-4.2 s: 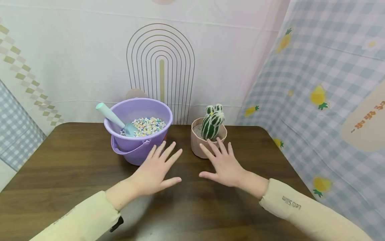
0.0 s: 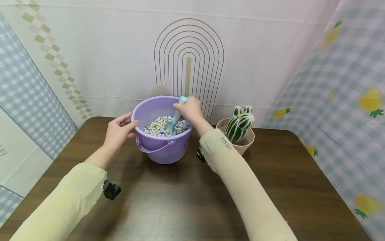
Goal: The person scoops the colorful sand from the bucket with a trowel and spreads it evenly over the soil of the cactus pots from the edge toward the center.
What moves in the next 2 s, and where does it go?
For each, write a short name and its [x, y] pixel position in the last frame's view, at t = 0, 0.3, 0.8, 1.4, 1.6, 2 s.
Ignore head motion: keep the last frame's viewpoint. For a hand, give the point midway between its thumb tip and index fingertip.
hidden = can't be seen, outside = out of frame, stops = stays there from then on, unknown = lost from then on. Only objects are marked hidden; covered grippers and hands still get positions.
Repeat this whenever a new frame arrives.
light blue trowel: [176, 118] [173, 118] [168, 114] [174, 105] [178, 101] [198, 88]
left hand: [136, 117] [137, 117] [136, 117] [136, 117] [136, 116] [135, 103]
right hand: [180, 106] [177, 107] [180, 102] [194, 95] [199, 92] [218, 80]

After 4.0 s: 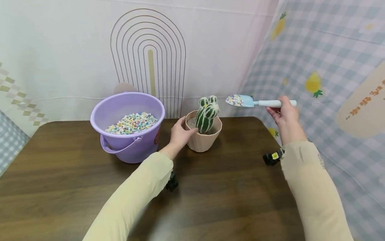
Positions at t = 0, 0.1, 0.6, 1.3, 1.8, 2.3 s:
light blue trowel: [259, 103] [258, 106] [247, 114] [240, 112] [240, 106] [249, 100]
right hand: [279, 99] [278, 102] [266, 108] [257, 102] [255, 95] [265, 89]

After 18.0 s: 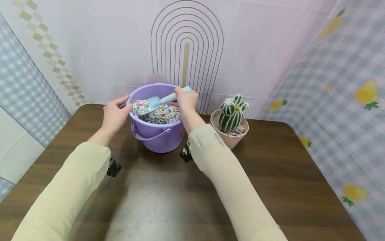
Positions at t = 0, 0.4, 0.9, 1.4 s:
light blue trowel: [162, 100] [167, 97] [171, 96] [174, 92]
right hand: [178, 91] [184, 88] [190, 88] [195, 84]

